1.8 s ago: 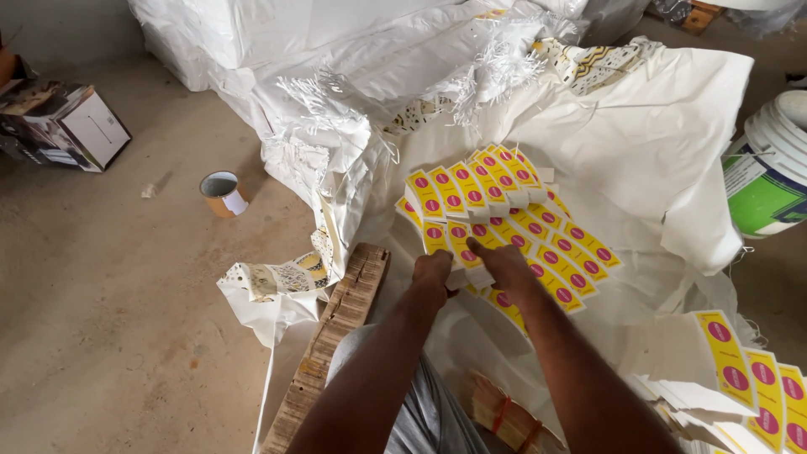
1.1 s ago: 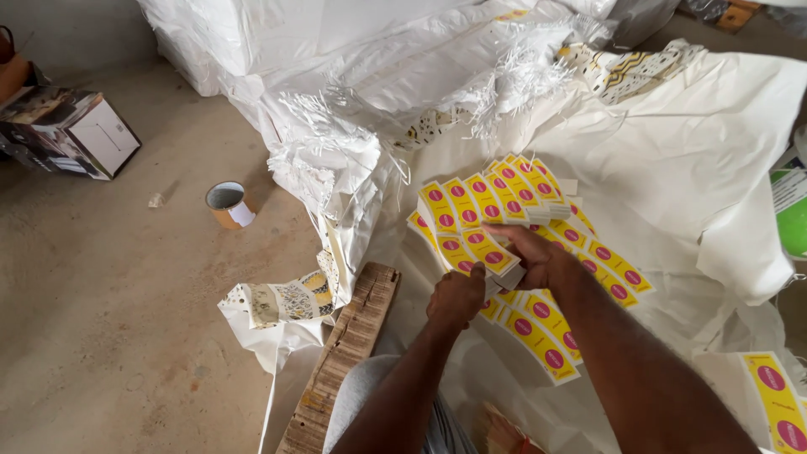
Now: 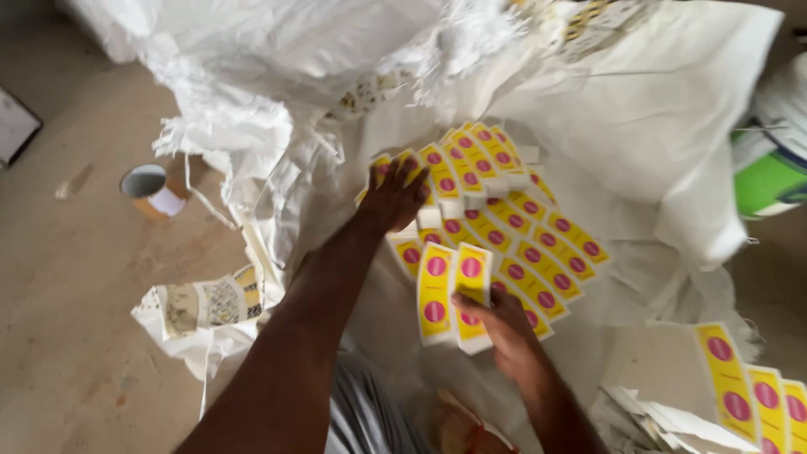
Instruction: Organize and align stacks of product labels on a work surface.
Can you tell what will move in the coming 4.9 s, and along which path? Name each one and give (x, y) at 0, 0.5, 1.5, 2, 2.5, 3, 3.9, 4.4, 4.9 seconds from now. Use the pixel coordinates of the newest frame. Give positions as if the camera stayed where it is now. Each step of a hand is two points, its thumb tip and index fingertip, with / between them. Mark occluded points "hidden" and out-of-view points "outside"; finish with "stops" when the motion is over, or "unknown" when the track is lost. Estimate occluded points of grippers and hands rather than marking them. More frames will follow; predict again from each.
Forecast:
stack of yellow and pink labels: (454, 296) (576, 352) (535, 345) (574, 358) (514, 349) (631, 421) outside outside outside
left hand: (419, 208)/(416, 182) (568, 326)/(552, 311) (535, 314)/(516, 327) (511, 291)/(501, 317) (483, 286)/(522, 293) (625, 420)/(611, 406) (584, 301)/(557, 273) outside (638, 445)/(626, 440)
right hand: (457, 309)/(458, 296) (561, 367)/(583, 337) (549, 316)/(568, 333) (657, 332)/(615, 349) (506, 313)/(559, 307) (666, 395)/(636, 379) outside outside outside

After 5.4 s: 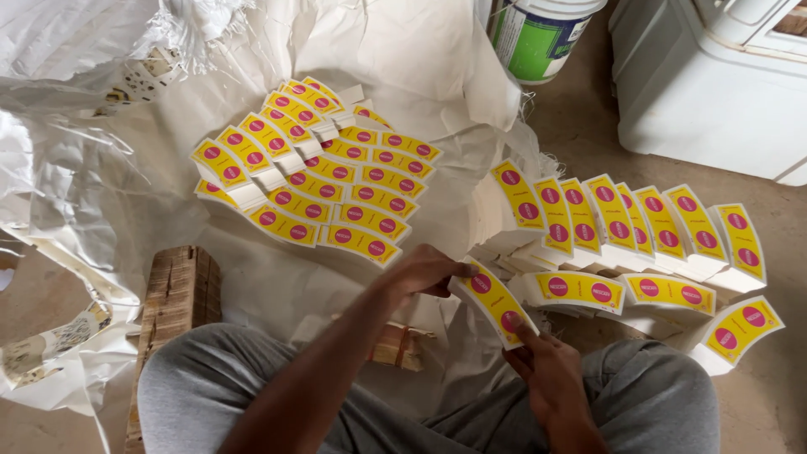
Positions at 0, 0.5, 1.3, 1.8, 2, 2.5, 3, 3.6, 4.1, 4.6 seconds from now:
stack of yellow and pink labels: (300, 105) (300, 105) (300, 105) (300, 105) (300, 105) (300, 105) (300, 105) (300, 105) (300, 105) (280, 113)
left hand: (471, 269)/(462, 282) (484, 278)/(468, 282) (492, 269)/(474, 277) (374, 55)/(359, 14) (268, 35)/(237, 5) (264, 156)/(261, 155) (211, 188)/(213, 206) (263, 184)/(230, 153) (268, 184)/(245, 171) (229, 159)/(209, 184)
right hand: (518, 322)/(518, 326) (512, 322)/(519, 324) (526, 318)/(520, 316) (522, 233)/(516, 211) (681, 114)/(681, 84) (413, 190)/(418, 189) (324, 234)/(335, 224) (361, 129)/(364, 139) (332, 100)/(341, 118) (306, 123)/(330, 127)

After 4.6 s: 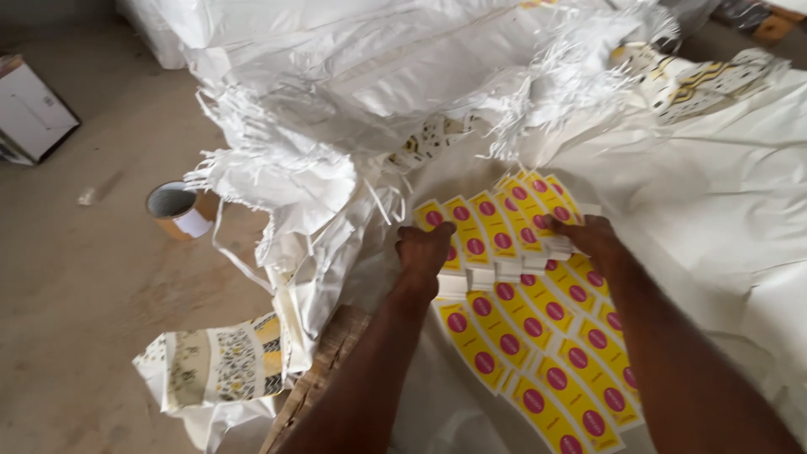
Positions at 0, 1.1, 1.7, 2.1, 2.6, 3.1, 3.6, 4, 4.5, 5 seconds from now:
stack of yellow and pink labels: (538, 207) (541, 204) (593, 212) (617, 254) (614, 327) (606, 328) (706, 397) (630, 398) (599, 417) (611, 403)
stack of yellow and pink labels: (506, 223) (506, 221) (541, 237) (542, 252) (537, 298) (538, 288) (503, 289) (497, 279) stops
stack of yellow and pink labels: (454, 232) (458, 227) (477, 237) (482, 241) (482, 276) (490, 281) (444, 278) stops
left hand: (456, 225)/(413, 230) (454, 213)/(459, 225) (478, 249)/(475, 230) (482, 252)/(476, 233) (497, 276)/(500, 247) (526, 283)/(522, 257) (475, 265)/(472, 258) (562, 310)/(551, 310) (607, 362)/(570, 369) (632, 376)/(608, 385)
right hand: (546, 221)/(560, 230) (548, 218)/(564, 225) (582, 235)/(586, 211) (603, 273)/(611, 252) (611, 330)/(627, 320) (605, 324)/(621, 317) (726, 385)/(703, 364) (664, 390)/(635, 365) (616, 397)/(617, 387) (633, 389)/(646, 401)

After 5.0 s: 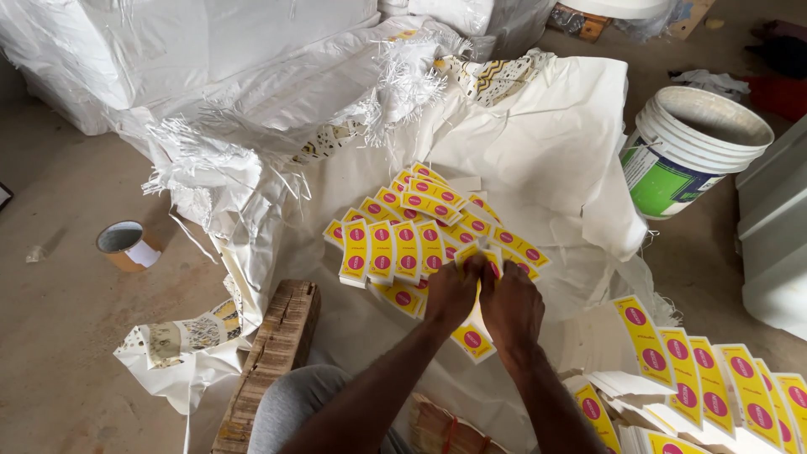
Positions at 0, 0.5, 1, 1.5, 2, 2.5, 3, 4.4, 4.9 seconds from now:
stack of yellow and pink labels: (479, 284) (499, 279) (467, 274) (470, 265) (497, 316) (501, 312) (496, 310) (558, 348) (577, 335)
left hand: (482, 258)/(478, 275) (469, 244)/(463, 274) (433, 239)/(468, 247) (460, 235)/(462, 235) (460, 327)/(454, 275) (446, 320)/(442, 277) (456, 320)/(444, 276) (517, 316)/(507, 310) (558, 313)/(534, 317)
right hand: (484, 266)/(500, 275) (526, 257)/(526, 271) (458, 248)/(470, 252) (488, 287)/(513, 261) (484, 324)/(485, 286) (489, 323)/(512, 291) (489, 328)/(509, 293) (523, 354)/(511, 353) (551, 426)/(554, 418)

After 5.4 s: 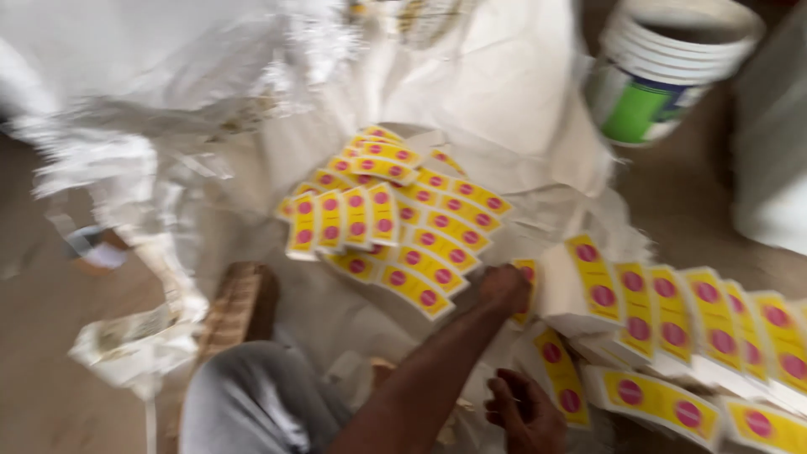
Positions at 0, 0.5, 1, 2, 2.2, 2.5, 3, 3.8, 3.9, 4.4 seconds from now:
stack of yellow and pink labels: (525, 290) (482, 304) stops
stack of yellow and pink labels: (369, 214) (369, 214) (365, 221) (386, 236) (393, 247) (403, 239) (466, 247) (417, 281) (411, 281) (434, 269)
stack of yellow and pink labels: (315, 222) (316, 233) (307, 225) (321, 238) (338, 247) (340, 239) (347, 244) (340, 240) stops
left hand: (526, 274)/(510, 281) (321, 209)/(290, 210) (320, 228)/(305, 233) (332, 235)/(341, 223) (355, 233)/(349, 233) (357, 229)/(349, 234) (352, 226)/(356, 222) (409, 247)/(401, 266) (407, 241)/(402, 266) (387, 224)/(403, 254)
right hand: (502, 388)/(503, 380) (437, 284)/(442, 282) (369, 234)/(382, 222) (384, 223)/(394, 215) (373, 231)/(392, 231) (382, 233)/(399, 229) (472, 220)/(462, 221) (413, 249)/(434, 262) (411, 248)/(440, 262) (467, 221)/(462, 238)

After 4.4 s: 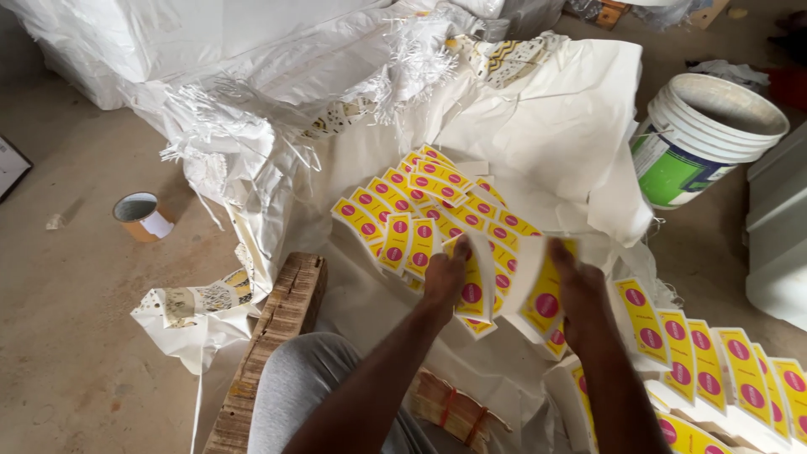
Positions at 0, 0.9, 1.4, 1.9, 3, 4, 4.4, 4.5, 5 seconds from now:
stack of yellow and pink labels: (508, 282) (536, 293) (566, 307) stops
stack of yellow and pink labels: (409, 245) (409, 245) (409, 245) (409, 245) (410, 244) (427, 248) (441, 241) (452, 242) (415, 227)
left hand: (463, 235)/(464, 265) (540, 269)/(543, 280) (573, 284)/(539, 299) (543, 259)/(527, 272) (404, 255)/(391, 243) (431, 225)/(424, 247) (410, 204)/(405, 227) (404, 206)/(405, 229) (385, 198)/(419, 199)
right hand: (556, 244)/(540, 259) (546, 296)/(550, 301) (609, 409)/(617, 399) (592, 363)/(583, 360) (411, 240)/(422, 243) (432, 234)/(453, 262) (488, 222)/(485, 241) (502, 217)/(497, 234) (404, 232)/(431, 220)

